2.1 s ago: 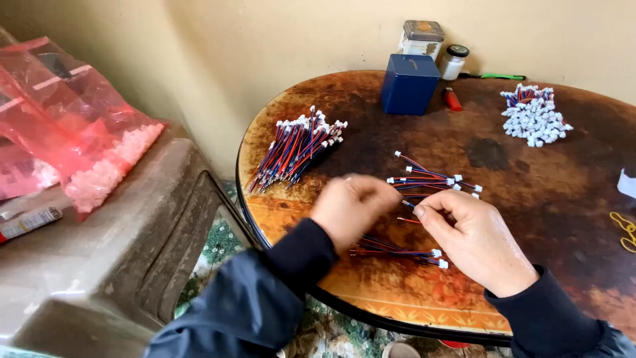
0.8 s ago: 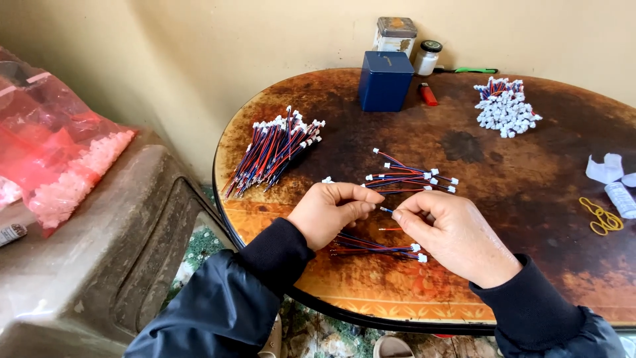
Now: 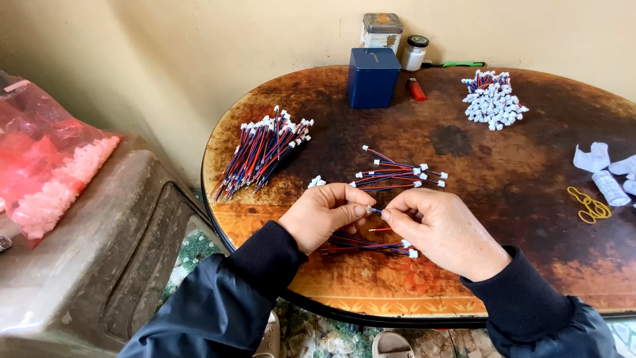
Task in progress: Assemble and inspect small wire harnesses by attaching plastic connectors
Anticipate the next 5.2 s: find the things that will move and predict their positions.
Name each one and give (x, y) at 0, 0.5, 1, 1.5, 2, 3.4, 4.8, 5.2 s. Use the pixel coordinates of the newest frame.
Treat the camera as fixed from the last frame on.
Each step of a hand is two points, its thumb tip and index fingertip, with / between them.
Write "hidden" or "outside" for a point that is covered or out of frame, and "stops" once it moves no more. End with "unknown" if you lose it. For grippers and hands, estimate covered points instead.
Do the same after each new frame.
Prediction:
red, blue and black wire harness: (385, 220) (384, 221) (383, 221) (379, 220) (378, 206) (394, 207) (384, 191) (384, 191)
red, blue and black wire harness: (361, 248) (361, 248) (361, 248) (361, 248) (361, 248) (361, 248) (392, 226) (391, 211)
small white plastic connector: (368, 209) (371, 212) (372, 211) (372, 209) (362, 202) (368, 203) (347, 195) hidden
left hand: (367, 209)/(371, 203) (367, 211)/(372, 208) (369, 211)/(375, 210) (367, 206)/(373, 204) (360, 200)/(366, 198) (365, 202)/(370, 200) (390, 229)/(389, 223) (386, 213)/(389, 217)
right hand: (387, 221)/(389, 229) (386, 221)/(390, 228) (385, 217)/(387, 224) (383, 214)/(381, 218) (379, 218)/(382, 220) (381, 205)/(386, 212) (403, 232)/(400, 215) (397, 212)/(392, 206)

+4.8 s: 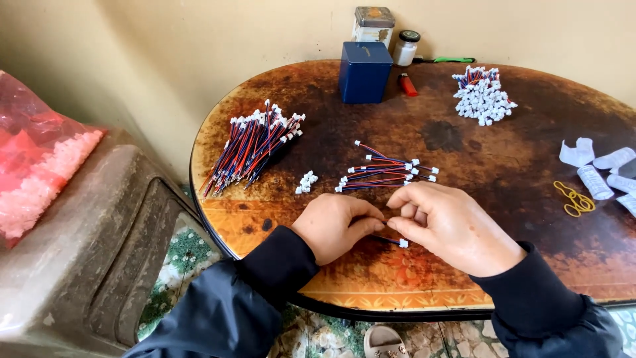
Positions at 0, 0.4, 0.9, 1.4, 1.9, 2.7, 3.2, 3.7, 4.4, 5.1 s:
red, blue and black wire harness: (385, 220) (383, 205) (377, 198) (374, 195) (374, 195) (376, 190) (374, 189) (373, 199) (376, 207) (375, 212)
left hand: (382, 223)/(382, 217) (378, 207)/(381, 211) (351, 197)/(350, 203) (356, 190)/(362, 188) (369, 194)/(368, 194) (372, 190)/(370, 193) (365, 186)/(365, 190) (365, 194)/(366, 194) (344, 181)/(347, 184) (315, 186)/(319, 178)
right hand: (395, 225)/(393, 209) (389, 205)/(384, 200) (395, 191)/(397, 184) (388, 198)/(382, 203) (385, 200)/(383, 211) (387, 196)/(383, 198) (391, 196)/(383, 200) (380, 200)/(377, 201) (378, 203)/(377, 211) (375, 209)/(376, 217)

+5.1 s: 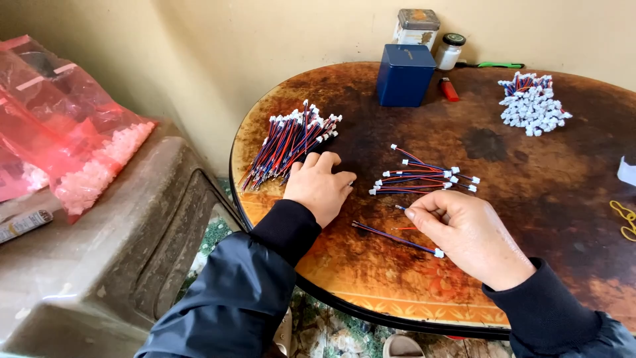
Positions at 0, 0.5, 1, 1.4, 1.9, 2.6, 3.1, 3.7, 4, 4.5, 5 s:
red, blue and black wire harness: (412, 218) (414, 218) (413, 220) (413, 221) (412, 216) (396, 224) (396, 218) (422, 224) stops
small white plastic connector: hidden hidden hidden hidden (391, 199) hidden hidden (406, 208) (406, 207) (407, 214) (408, 214)
left hand: (349, 187)/(353, 179) (371, 194)/(371, 193) (353, 190)/(358, 188) (356, 190)/(359, 189) (387, 200)/(395, 197) (376, 206)/(376, 212) (367, 205)/(375, 199) (401, 207)/(409, 200) (400, 207)/(407, 201) (403, 211)/(410, 209) (404, 210)/(411, 209)
right hand: (412, 215)/(412, 223) (414, 214)/(416, 223) (415, 217)/(411, 217) (416, 217)/(412, 218) (415, 211)/(409, 211) (417, 217)/(414, 218) (428, 211)/(422, 213) (426, 216)/(418, 215) (422, 215)/(421, 226) (426, 221)/(431, 233) (426, 221)/(432, 236)

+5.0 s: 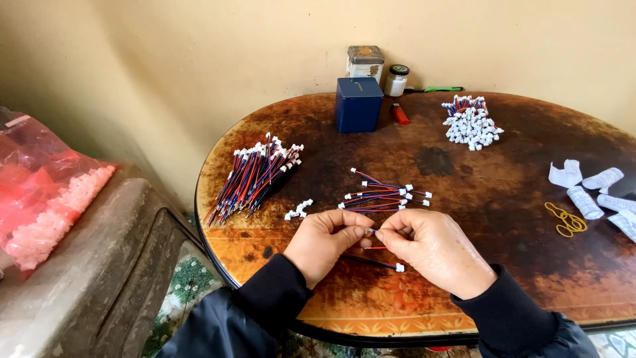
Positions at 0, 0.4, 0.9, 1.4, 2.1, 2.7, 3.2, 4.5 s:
red, blue and black wire harness: (379, 241) (378, 239) (376, 240) (378, 239) (377, 240) (376, 241) (376, 240) (388, 225)
right hand: (382, 236)/(389, 250) (378, 232)/(381, 245) (381, 234)/(378, 237) (381, 235)/(378, 237) (381, 238)/(380, 239) (379, 236)/(380, 239) (379, 236)/(377, 238) (377, 229)/(378, 232)

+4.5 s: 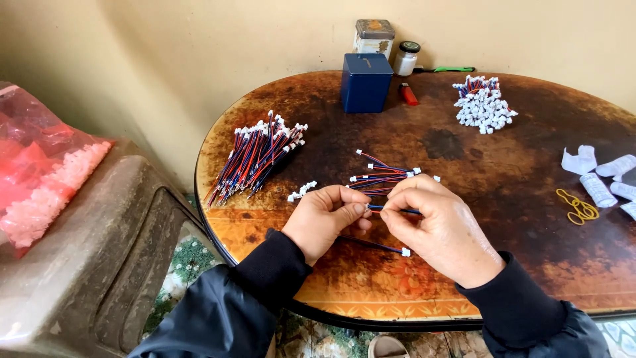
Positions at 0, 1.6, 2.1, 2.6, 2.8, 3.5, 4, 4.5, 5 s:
red, blue and black wire harness: (396, 210) hidden hidden hidden hidden (373, 199) stops
red, blue and black wire harness: (370, 244) hidden hidden hidden hidden (390, 255) (398, 238) (388, 219) (372, 230)
small white plastic connector: (367, 207) hidden hidden hidden hidden (339, 201) stops
right hand: (386, 214)/(387, 217) (414, 206)/(411, 205) (485, 210)/(467, 198) (454, 235)/(446, 230) (476, 243)/(468, 237) (401, 259)/(406, 253) (403, 248)/(402, 241) (426, 222)/(427, 225) (377, 234)/(378, 236)

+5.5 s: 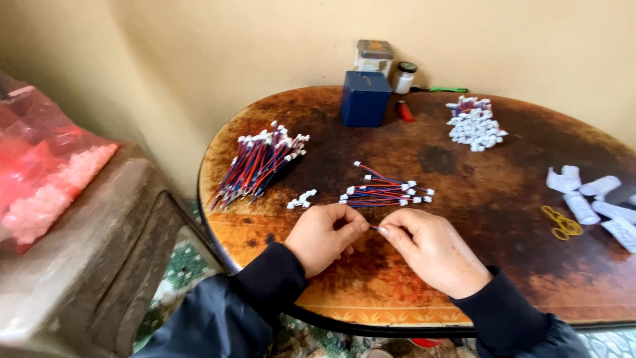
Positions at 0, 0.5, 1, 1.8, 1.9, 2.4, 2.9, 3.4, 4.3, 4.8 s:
red, blue and black wire harness: (375, 228) (370, 220) (375, 216) (378, 232) (382, 232) (377, 234) stops
small white plastic connector: hidden hidden hidden hidden hidden hidden (350, 192) (362, 227) stops
left hand: (365, 224)/(362, 233) (356, 217)/(358, 224) (367, 212)/(368, 220) (347, 210)/(349, 215) (317, 189)/(319, 190) (324, 199)/(316, 190) (349, 203)/(348, 209) (359, 225)/(365, 223) stops

